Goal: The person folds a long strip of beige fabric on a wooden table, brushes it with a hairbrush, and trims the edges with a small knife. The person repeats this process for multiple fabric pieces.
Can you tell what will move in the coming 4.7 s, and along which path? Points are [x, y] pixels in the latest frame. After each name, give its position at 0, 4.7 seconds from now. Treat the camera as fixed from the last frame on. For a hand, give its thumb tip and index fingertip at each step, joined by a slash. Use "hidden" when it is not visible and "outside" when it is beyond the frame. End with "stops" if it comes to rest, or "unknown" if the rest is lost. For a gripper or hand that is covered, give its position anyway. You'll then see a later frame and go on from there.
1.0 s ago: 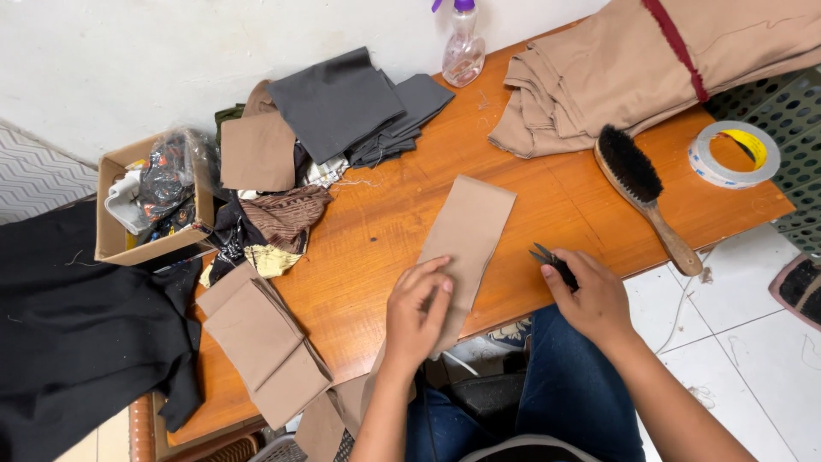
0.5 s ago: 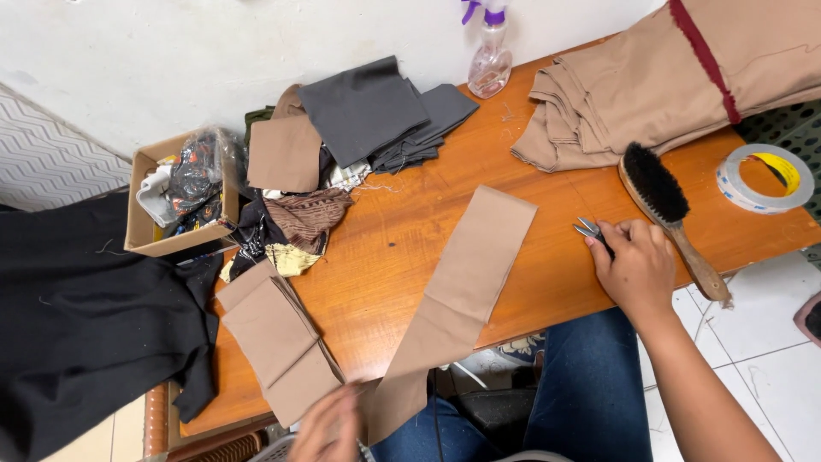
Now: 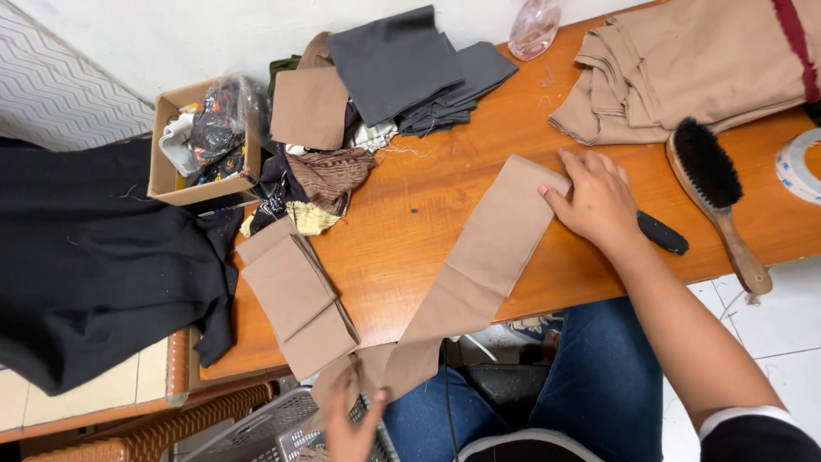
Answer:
long beige fabric strip: [472, 276] [463, 304]
right hand: [547, 189]/[567, 153] [578, 184]/[588, 177]

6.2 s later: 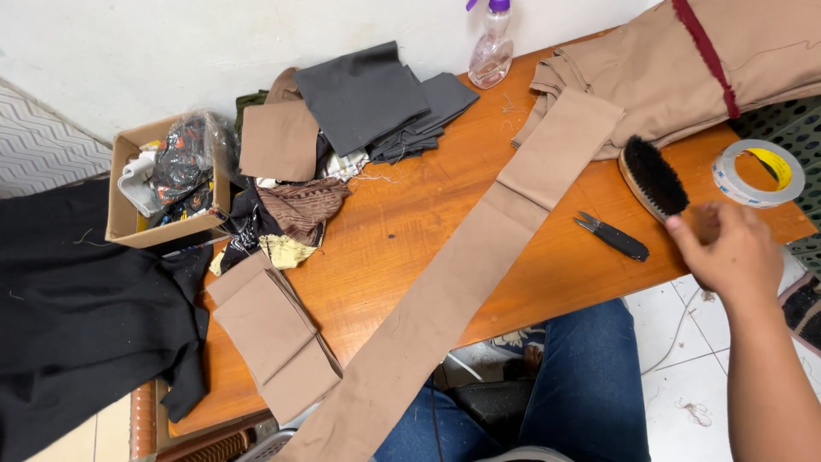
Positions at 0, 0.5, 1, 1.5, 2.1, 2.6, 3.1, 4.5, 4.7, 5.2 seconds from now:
long beige fabric strip: hidden hidden [458, 284] [462, 280] [458, 262] [460, 270] [462, 279] [492, 230] stops
black thread snips: [613, 237] [613, 237] [613, 237] [613, 237] [613, 237] [613, 237] [613, 237] [613, 237] [590, 195] [550, 196]
wooden brush with black bristles: [665, 199] [563, 204] [508, 220] [515, 203] [522, 204] [500, 237] [479, 247] [612, 164] [620, 170] [620, 170]
right hand: [673, 219]/[705, 216] [604, 242]/[593, 242] [548, 258]/[544, 269] [543, 239]/[546, 254] [565, 241]/[561, 260] [545, 286]/[538, 291] [540, 292]/[539, 291] [585, 219]/[605, 206] [586, 217]/[603, 204] [569, 219]/[564, 200]

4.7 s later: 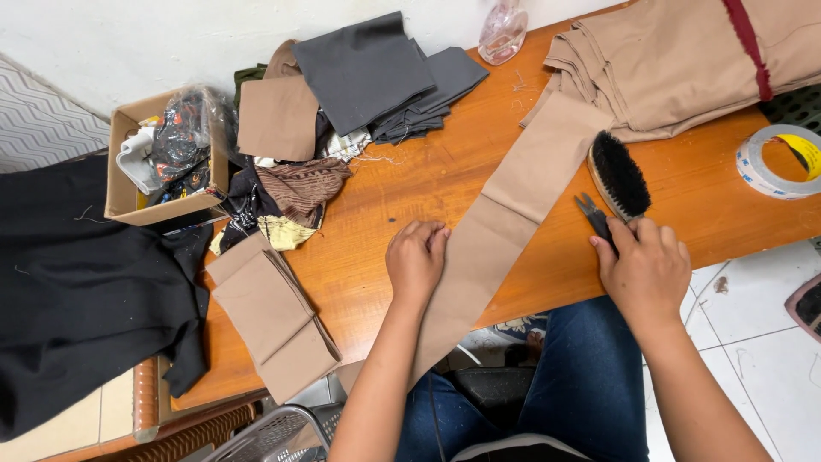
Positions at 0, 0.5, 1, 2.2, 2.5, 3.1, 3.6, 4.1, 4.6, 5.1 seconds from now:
long beige fabric strip: [488, 246] [484, 248] [469, 277] [490, 252] [490, 252] [503, 253] [504, 251] [500, 246] [521, 228] [494, 270]
black thread snips: [597, 221] [551, 225] [473, 241] [565, 266] [733, 239] [805, 219] stops
wooden brush with black bristles: [625, 193] [625, 193] [625, 193] [625, 193] [625, 193] [653, 191] [705, 177] [730, 204] stops
left hand: [441, 232]/[442, 232] [442, 229]/[439, 236] [441, 224]/[439, 233] [312, 225]/[319, 230] [309, 306]/[312, 277] [406, 370]/[396, 344] [435, 360]/[428, 326] [432, 364]/[423, 328] [488, 315]/[478, 272] [483, 307]/[456, 259]
right hand: [593, 236]/[613, 223] [574, 240]/[570, 219] [473, 246]/[471, 235] [555, 269]/[560, 254] [727, 245]/[741, 239] [649, 232]/[651, 206] [637, 201]/[651, 182] [601, 122]/[605, 97] [644, 90]/[636, 62] [506, 300]/[501, 247]

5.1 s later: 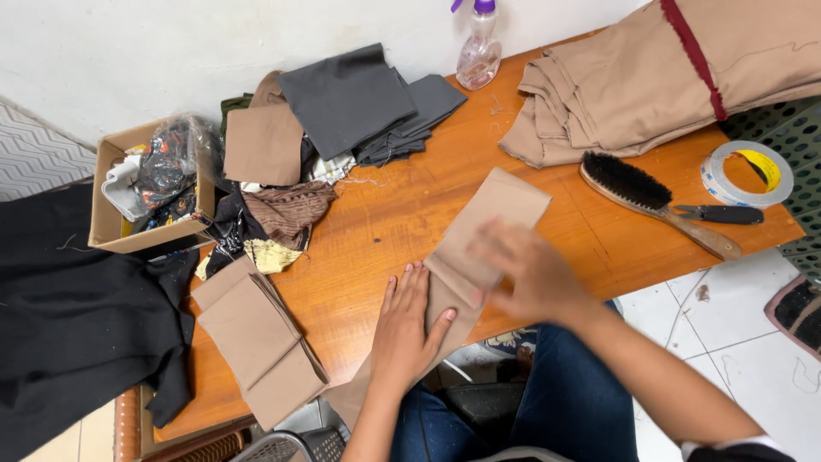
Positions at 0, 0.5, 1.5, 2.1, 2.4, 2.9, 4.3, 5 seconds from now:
long beige fabric strip: [462, 276] [464, 265] [468, 261] [469, 260] [474, 260] [483, 282] [480, 275] [480, 276]
wooden brush with black bristles: [648, 201] [648, 201] [648, 201] [648, 201] [648, 201] [645, 191] [533, 231] [558, 210]
left hand: [452, 312]/[426, 267] [457, 318]/[440, 271] [455, 318]/[443, 274] [454, 318]/[438, 273] [454, 318]/[436, 270] [458, 331]/[431, 292] [484, 331]/[464, 287] [470, 318]/[452, 289]
right hand: [472, 304]/[466, 254] [523, 221]/[506, 168] [543, 187]/[535, 172] [552, 190]/[531, 169] [552, 190]/[520, 178] [610, 235]/[651, 193] [592, 255]/[567, 255] [581, 250]/[577, 258]

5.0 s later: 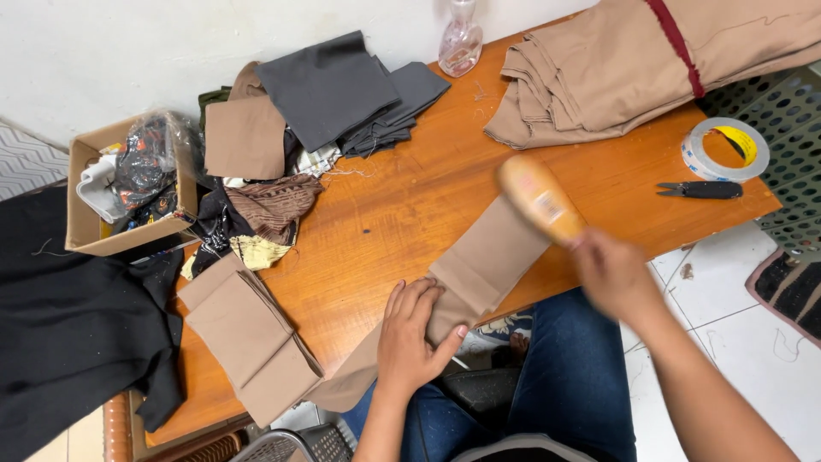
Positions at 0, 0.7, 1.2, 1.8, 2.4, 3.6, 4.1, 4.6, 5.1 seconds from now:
long beige fabric strip: [472, 280] [480, 269] [440, 299] [413, 311] [390, 316] [431, 329] [431, 330] [429, 328] [426, 323]
black thread snips: [702, 190] [702, 190] [702, 190] [702, 190] [682, 208] [515, 276] [519, 271] stops
wooden brush with black bristles: [549, 209] [547, 278] [621, 238] [587, 216] stops
left hand: [464, 324]/[444, 294] [482, 337]/[468, 285] [409, 373]/[415, 327] [505, 287]/[486, 243] [478, 331]/[487, 296] [470, 261]/[473, 261] [466, 271]/[467, 271] [462, 257]/[458, 263] [389, 230]/[398, 231]
right hand: [573, 248]/[569, 255] [593, 309]/[582, 307] [639, 285]/[643, 261] [619, 253]/[613, 236] [680, 211]/[692, 201] [498, 276]/[494, 277] [508, 275]/[501, 267] [502, 271]/[496, 266] [500, 273]/[497, 265]

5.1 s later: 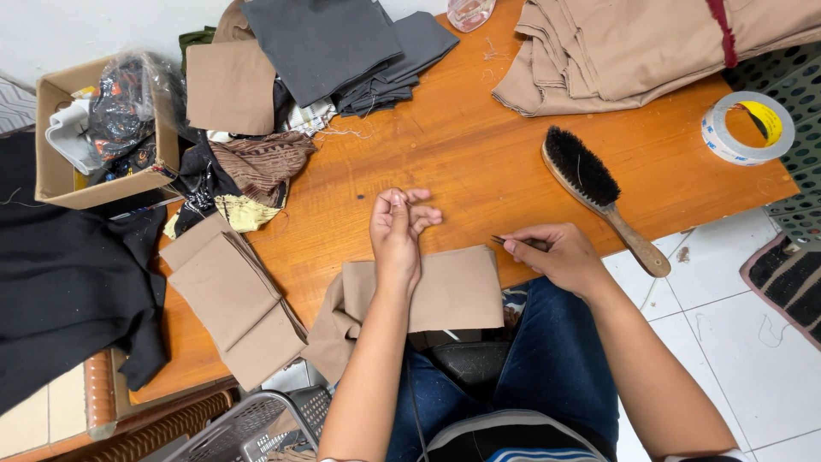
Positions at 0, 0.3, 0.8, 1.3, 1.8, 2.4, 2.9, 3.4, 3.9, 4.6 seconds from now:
long beige fabric strip: [426, 293] [426, 293] [435, 293] [434, 297] [436, 297] [436, 296] [424, 295] [424, 297] [422, 301] [415, 306]
black thread snips: [526, 244] [528, 243] [529, 243] [523, 250] [521, 251] [524, 252] [530, 246] [525, 244] [504, 258] [453, 263]
left hand: [396, 195]/[405, 198] [468, 224]/[467, 221] [481, 240]/[484, 235] [480, 235]/[481, 232] [482, 236]/[482, 234] [478, 233]/[479, 231] [413, 202]/[417, 208] [457, 249]/[455, 251] [452, 239]/[451, 242] [447, 236]/[447, 239]
right hand: [509, 247]/[506, 238] [510, 246]/[506, 237] [511, 246]/[507, 236] [505, 251]/[502, 243] [500, 257]/[497, 252] [502, 254]/[498, 251] [508, 244]/[504, 237] [506, 246]/[503, 236] [483, 257]/[483, 244] [438, 265]/[439, 257]

